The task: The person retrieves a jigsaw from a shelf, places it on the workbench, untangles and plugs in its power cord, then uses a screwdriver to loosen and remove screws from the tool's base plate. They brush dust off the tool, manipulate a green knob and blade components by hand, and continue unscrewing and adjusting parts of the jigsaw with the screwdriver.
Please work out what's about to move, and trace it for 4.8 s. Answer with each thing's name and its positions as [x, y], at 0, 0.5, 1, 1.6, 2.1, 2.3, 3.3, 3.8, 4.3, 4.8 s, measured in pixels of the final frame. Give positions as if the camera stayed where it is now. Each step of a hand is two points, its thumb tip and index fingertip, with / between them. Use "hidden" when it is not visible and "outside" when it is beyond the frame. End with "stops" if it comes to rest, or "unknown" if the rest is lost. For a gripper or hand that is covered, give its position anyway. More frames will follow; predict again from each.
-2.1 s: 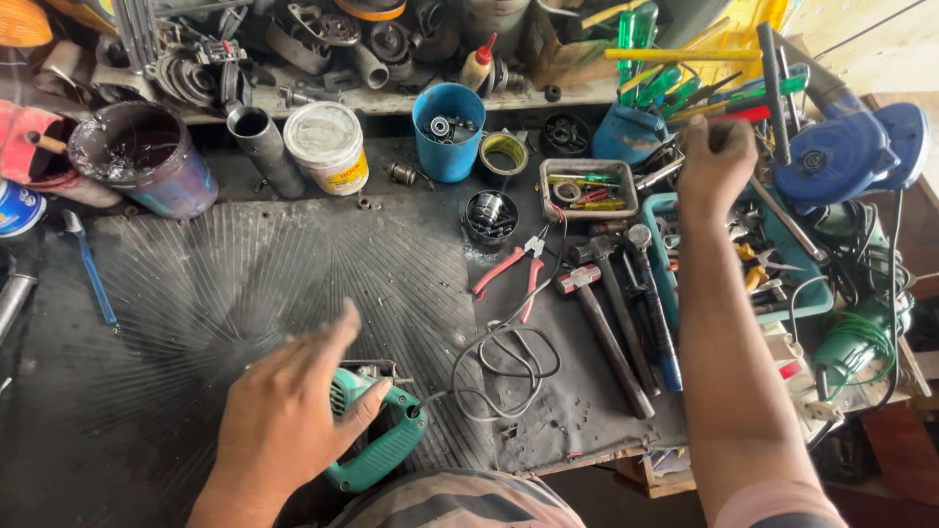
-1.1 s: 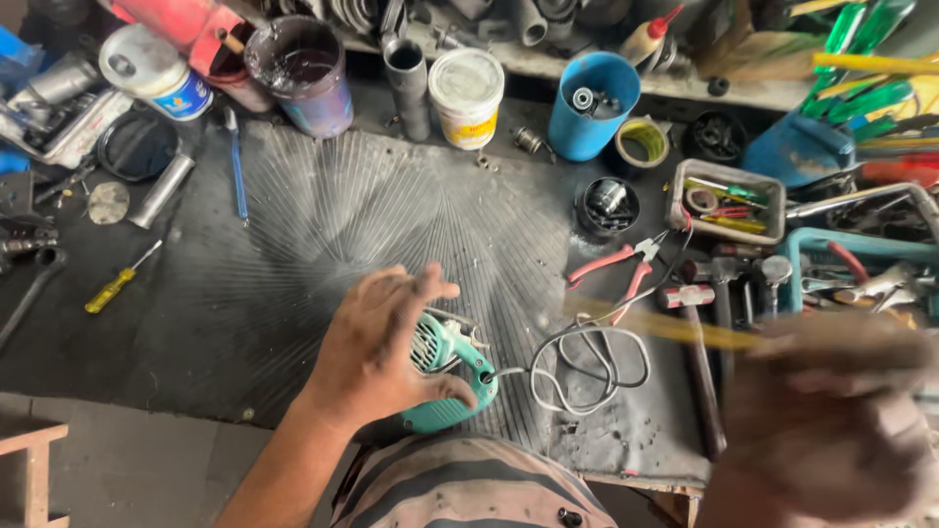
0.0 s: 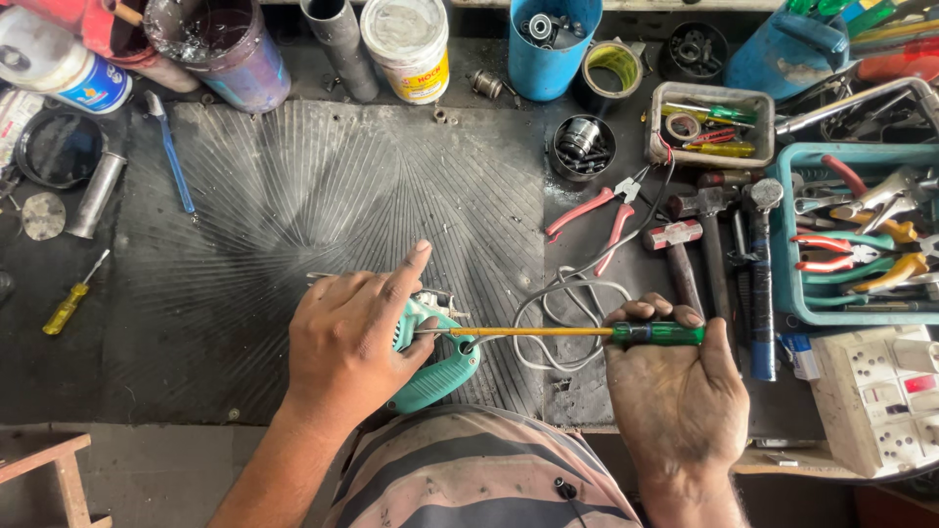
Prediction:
teal power saw with cord: [425, 346] [424, 346] [403, 363] [360, 346] [360, 346] [360, 346] [360, 346] [379, 341] [351, 322] [352, 344]
long screwdriver with green handle and yellow shaft: [565, 333] [569, 337] [560, 392] [565, 404] [565, 393] [561, 383] [572, 374] [601, 323] [613, 314] [577, 303]
left hand: [433, 320]/[424, 243] [417, 327]/[433, 261] [410, 356]/[440, 296] [473, 383]/[489, 362] [465, 355]/[480, 332] [459, 344]/[472, 338] [420, 352]/[428, 331] [384, 363]/[403, 324] [434, 357]/[420, 365] [289, 392]/[321, 401]
right hand: [722, 315]/[694, 322] [698, 314]/[655, 337] [636, 435]/[615, 422] [620, 450]/[617, 427] [637, 442]/[628, 412] [626, 426]/[615, 413] [622, 414]/[605, 387] [616, 384]/[605, 366] [620, 373]/[611, 355] [503, 377]/[537, 363]

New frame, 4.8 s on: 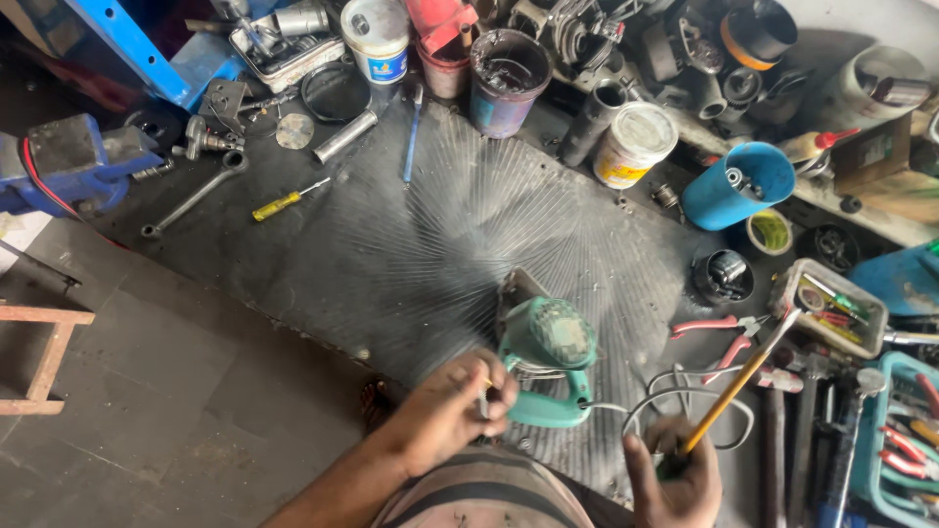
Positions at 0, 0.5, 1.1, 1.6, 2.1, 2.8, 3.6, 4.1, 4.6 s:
teal power saw with cord: [547, 349] [547, 345] [567, 356] [567, 356] [558, 354] [548, 352] stops
long screwdriver with green handle and yellow shaft: [722, 402] [606, 281] [694, 377] [606, 432] [435, 329] [412, 350] [411, 331] [413, 335] [409, 323]
small carbon brush with cap: [487, 390] [364, 354] [554, 174] [541, 189] stops
left hand: [481, 363]/[494, 383] [367, 356]/[366, 355] [554, 185]/[551, 191] [497, 343]/[503, 329] [387, 357]/[399, 329] [373, 362]/[390, 339] [393, 346]/[382, 318] [402, 338]/[386, 334] [409, 333]/[391, 327]
right hand: [622, 436]/[659, 438] [544, 361]/[592, 309] [619, 416]/[630, 383] [551, 450]/[549, 425] [523, 378]/[571, 335] [527, 349]/[543, 318] [526, 349]/[538, 324] stops

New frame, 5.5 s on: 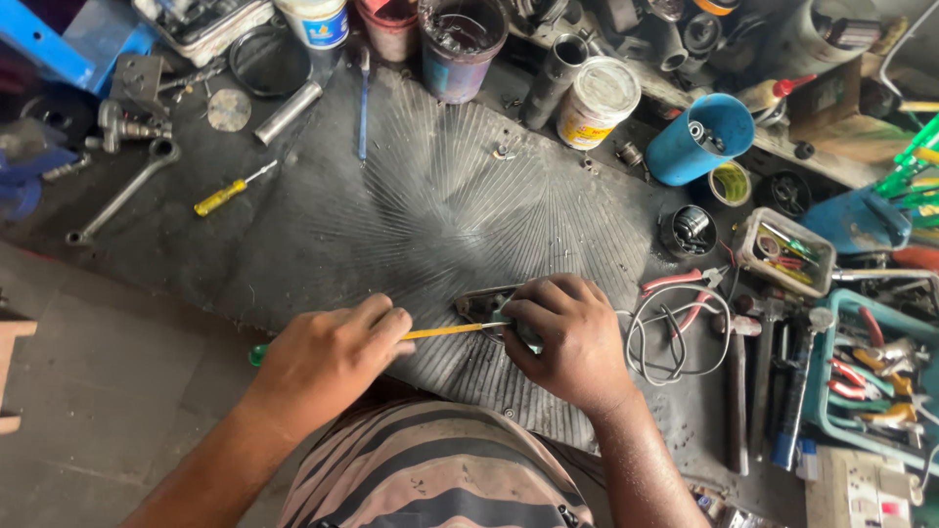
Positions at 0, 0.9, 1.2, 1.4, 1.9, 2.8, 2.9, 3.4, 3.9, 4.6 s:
teal power saw with cord: [528, 320] [534, 333] [533, 338] [538, 334] [543, 329] [556, 331] stops
long screwdriver with green handle and yellow shaft: [389, 337] [409, 386] [410, 385] [400, 383] [448, 355] [438, 377] [429, 370] [378, 316] [462, 164] [421, 221]
small carbon brush with cap: hidden hidden hidden hidden hidden [463, 356] [456, 355] [434, 317] [469, 148] [481, 166]
left hand: [409, 354]/[389, 333] [432, 387]/[420, 375] [426, 386]/[421, 374] [431, 385]/[413, 368] [502, 337]/[495, 315] [485, 358]/[474, 343] [482, 359]/[472, 346] [434, 325]/[431, 323] [496, 144]/[484, 137] [448, 223]/[440, 198]
right hand: [508, 332]/[510, 311] [518, 355]/[512, 329] [515, 355]/[510, 332] [515, 353]/[509, 330] [511, 347]/[514, 307] [797, 425]/[807, 463] [797, 432]/[808, 463] [764, 422]/[780, 449] [633, 414]/[648, 418] [651, 406]/[652, 400]

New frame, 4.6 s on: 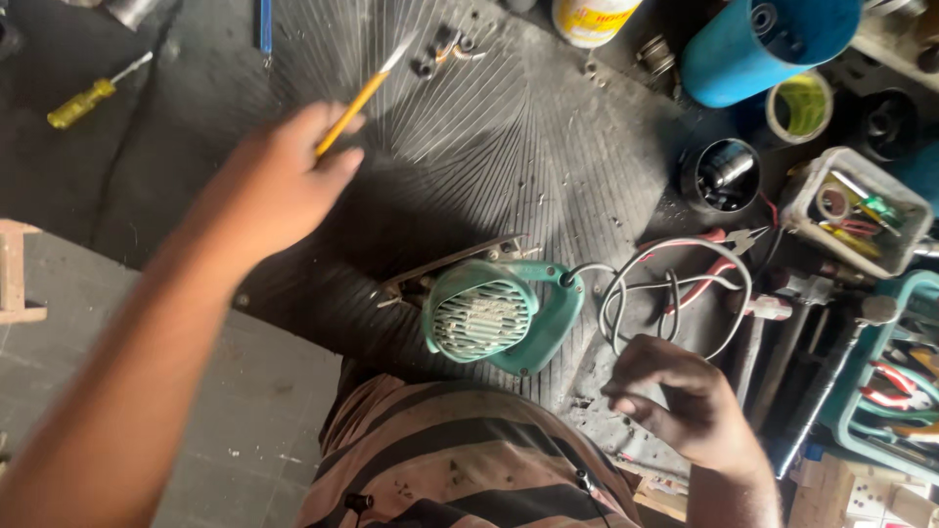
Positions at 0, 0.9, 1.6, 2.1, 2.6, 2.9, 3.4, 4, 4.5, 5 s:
teal power saw with cord: [491, 312] [491, 312] [491, 312] [491, 312] [497, 290] [500, 288] [486, 290] stops
long screwdriver with green handle and yellow shaft: [323, 147] [258, 525] [349, 342] [200, 399] [520, 489] [576, 325] [530, 418] [515, 398] [523, 411] [529, 395]
left hand: [362, 151]/[354, 113] [309, 431]/[305, 390] [357, 383]/[341, 331] [209, 480]/[146, 461] [516, 482]/[518, 481] [590, 333]/[636, 309] [545, 415]/[618, 424] [512, 412]/[600, 403] [521, 421]/[606, 424] [506, 397]/[603, 398]
right hand: [617, 407]/[620, 398] outside/[561, 444] unknown

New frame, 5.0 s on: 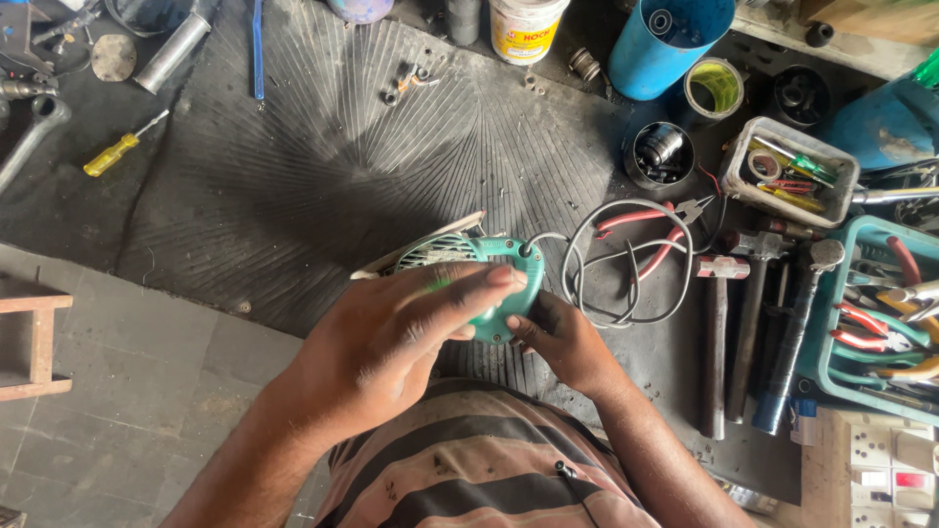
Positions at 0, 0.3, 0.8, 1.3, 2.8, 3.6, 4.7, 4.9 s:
long screwdriver with green handle and yellow shaft: [462, 296] [467, 287] [473, 293] [458, 302] [502, 311] [497, 309] [494, 326] [488, 311]
left hand: [453, 317]/[508, 273] [456, 302]/[498, 238] [454, 311]/[515, 267] [463, 325]/[516, 292] [475, 317]/[483, 306] [476, 315]/[483, 307] [470, 327]/[479, 321] [487, 325]/[489, 304]
right hand: [509, 321]/[511, 316] [508, 321]/[511, 317] [508, 322]/[511, 320] [510, 322]/[510, 315] [508, 319]/[488, 328] [500, 320]/[488, 325] [535, 328]/[523, 362] [521, 319]/[531, 353]

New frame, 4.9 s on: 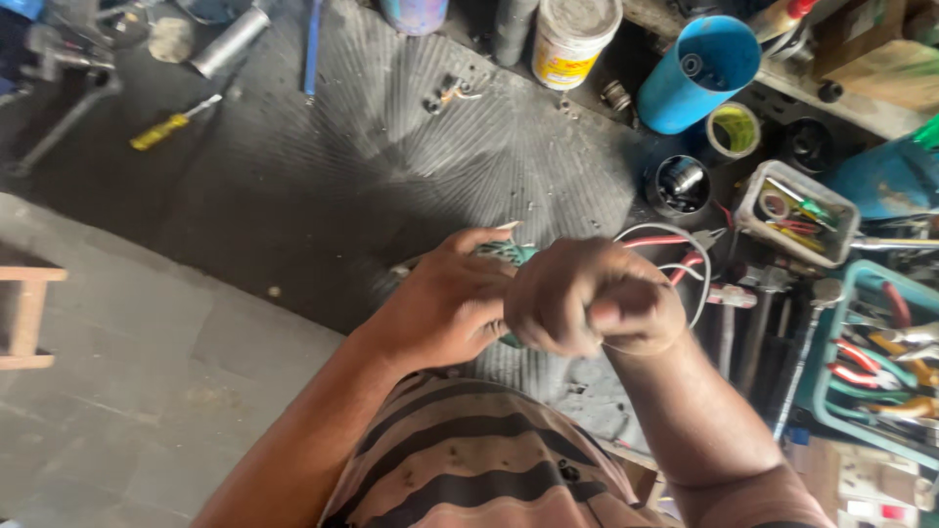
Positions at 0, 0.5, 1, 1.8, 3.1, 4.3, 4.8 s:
long screwdriver with green handle and yellow shaft: [558, 305] [540, 325] [542, 327] [543, 357] [526, 335] [526, 328] [512, 341]
left hand: [525, 326]/[531, 306] [517, 332]/[524, 307] [495, 318]/[516, 320] [499, 333]/[493, 328] [496, 331]/[495, 314] [498, 328]/[487, 315] [500, 324]/[486, 310]
right hand: [601, 311]/[587, 349] [559, 317]/[526, 291] [562, 344]/[530, 309] [521, 412]/[535, 381] [494, 343]/[519, 305] [492, 345]/[492, 311] [494, 341]/[492, 319]

